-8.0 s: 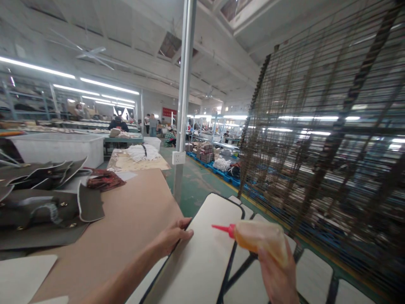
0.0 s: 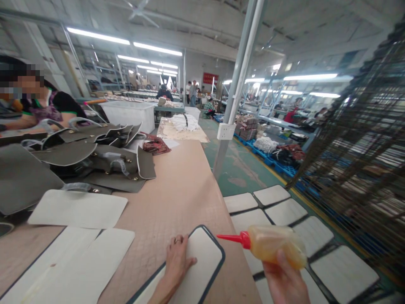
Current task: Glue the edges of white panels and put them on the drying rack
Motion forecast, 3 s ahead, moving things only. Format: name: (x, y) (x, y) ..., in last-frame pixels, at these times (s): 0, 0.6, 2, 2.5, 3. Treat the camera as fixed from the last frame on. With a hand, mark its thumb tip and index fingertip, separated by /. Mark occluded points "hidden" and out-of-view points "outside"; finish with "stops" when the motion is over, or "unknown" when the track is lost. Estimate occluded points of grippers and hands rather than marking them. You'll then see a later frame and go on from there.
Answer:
glue bottle with red nozzle: (272, 244) (279, 249) (353, 287) outside outside
white panel with dark border: (184, 275) (183, 280) (192, 300) outside outside
left hand: (190, 259)/(188, 238) (191, 269)/(189, 243) (225, 267)/(223, 279) outside outside
right hand: (279, 244)/(280, 232) (286, 249)/(287, 236) (377, 301)/(352, 257) outside unknown

